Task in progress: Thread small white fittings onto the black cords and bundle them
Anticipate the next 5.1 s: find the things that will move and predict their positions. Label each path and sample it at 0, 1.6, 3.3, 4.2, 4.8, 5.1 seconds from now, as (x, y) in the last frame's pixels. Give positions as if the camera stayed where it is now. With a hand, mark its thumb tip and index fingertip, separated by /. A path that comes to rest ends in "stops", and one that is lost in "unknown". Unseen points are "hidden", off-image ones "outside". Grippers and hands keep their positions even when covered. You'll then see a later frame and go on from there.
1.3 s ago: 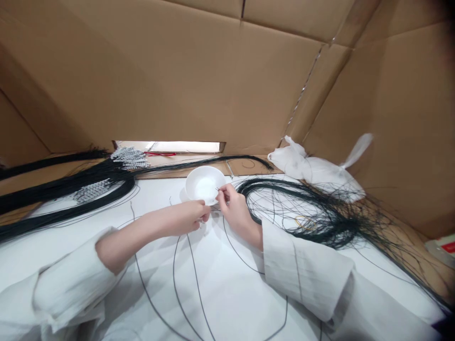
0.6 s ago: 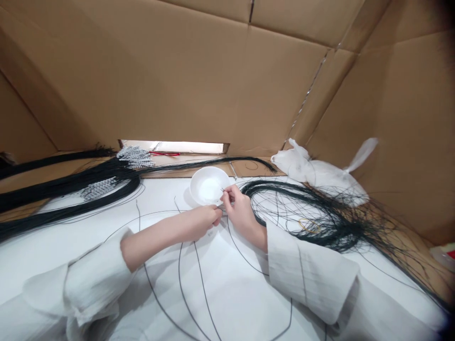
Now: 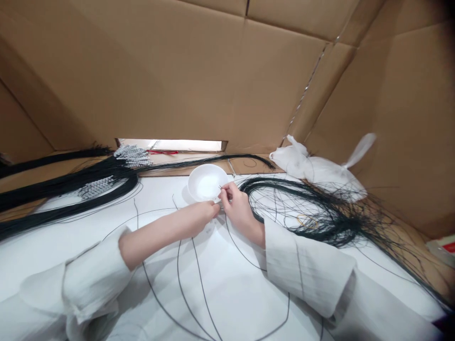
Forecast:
left hand: (207, 218)/(213, 224) (201, 201)/(205, 204) (201, 207)/(207, 213) (200, 205)/(205, 212) (197, 213)/(202, 213) (194, 211)/(199, 215)

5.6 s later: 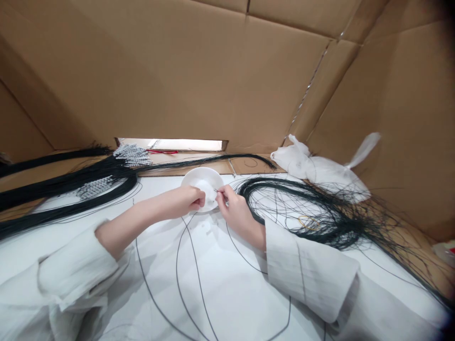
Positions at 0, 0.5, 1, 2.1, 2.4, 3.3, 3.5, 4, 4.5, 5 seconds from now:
thin black cord: (279, 332) (279, 332) (279, 332) (288, 320) (244, 258) (279, 323) outside (252, 340) (263, 328) (265, 322)
small white fitting: hidden hidden hidden hidden hidden hidden hidden (195, 227) (203, 236) (200, 239)
left hand: (197, 204)/(200, 210) (201, 216)/(201, 224) (195, 222)/(201, 231) (196, 213)/(196, 219) (191, 227)/(196, 226) (191, 225)/(195, 229) (190, 225)/(193, 229) (193, 228)/(196, 229) (200, 235)/(202, 238) (199, 237)/(200, 238)
right hand: (221, 196)/(217, 196) (220, 196)/(217, 195) (221, 194)/(217, 194) (222, 193)/(219, 196) (219, 198)/(217, 199) (218, 189)/(216, 190) (221, 184)/(218, 184) (211, 224)/(209, 229) (207, 238)/(205, 247) (208, 243)/(207, 258)

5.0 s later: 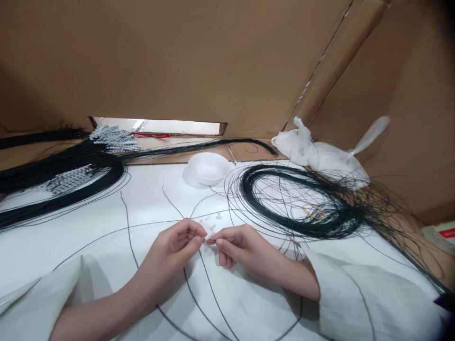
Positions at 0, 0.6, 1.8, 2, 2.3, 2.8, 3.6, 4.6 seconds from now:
thin black cord: (288, 330) (280, 339) (274, 337) stops
left hand: (205, 236)/(206, 237) (209, 239)/(214, 240) (209, 239)/(214, 241) (209, 238)/(212, 240) (209, 235)/(211, 237) (210, 237)/(212, 239) stops
right hand: (215, 241)/(215, 258) (218, 245)/(219, 259) (218, 245)/(218, 256) (215, 241)/(215, 253) (214, 238)/(213, 249) (214, 245)/(215, 254) (217, 248)/(217, 257) (217, 253)/(218, 258)

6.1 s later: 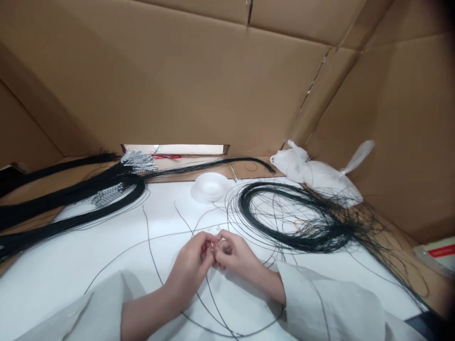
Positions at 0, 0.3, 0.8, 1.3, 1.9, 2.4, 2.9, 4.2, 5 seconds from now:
thin black cord: (261, 330) (263, 329) (264, 324) (263, 324) (264, 322) (264, 320) stops
left hand: (212, 247)/(218, 246) (205, 238)/(208, 233) (210, 237)/(213, 241) (213, 237)/(215, 240) (215, 240)/(216, 241) stops
right hand: (215, 252)/(215, 250) (221, 244)/(220, 243) (220, 239)/(221, 243) (219, 239)/(219, 242) (219, 245)/(220, 250) (220, 244)/(220, 249) (219, 245)/(220, 249) (216, 242)/(218, 251) (215, 239)/(218, 247)

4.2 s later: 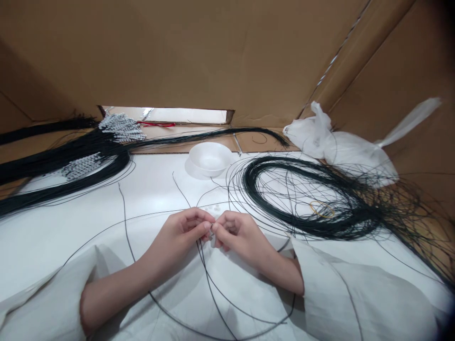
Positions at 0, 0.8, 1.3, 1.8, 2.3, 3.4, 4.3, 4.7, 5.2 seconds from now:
thin black cord: (272, 330) (272, 330) (271, 328) (270, 331) (271, 331) (287, 322) (295, 322) (295, 313) (296, 307)
left hand: (213, 223)/(215, 224) (214, 221)/(215, 226) (211, 222)/(214, 225) (209, 227)/(217, 228) (209, 228)/(215, 226) (200, 215)/(203, 209) (212, 219)/(217, 220) (214, 218)/(220, 220) (213, 219)/(216, 218)
right hand: (212, 226)/(215, 237) (210, 223)/(214, 231) (210, 224)/(215, 231) (208, 227)/(213, 231) (214, 234)/(214, 232) (220, 215)/(224, 219) (218, 222)/(219, 230) (219, 222)/(218, 231) (220, 223)/(222, 232)

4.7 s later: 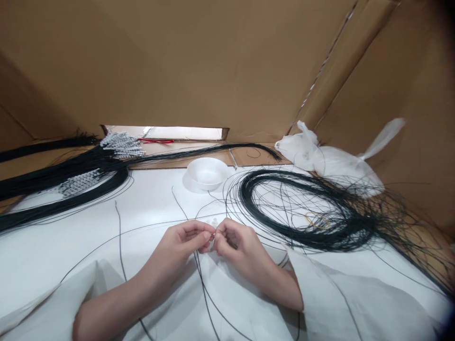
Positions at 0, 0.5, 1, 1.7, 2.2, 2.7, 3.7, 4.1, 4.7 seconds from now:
thin black cord: (298, 333) (299, 327) (299, 324) (299, 322) (300, 321) (301, 319) (300, 316) (300, 319) (295, 339)

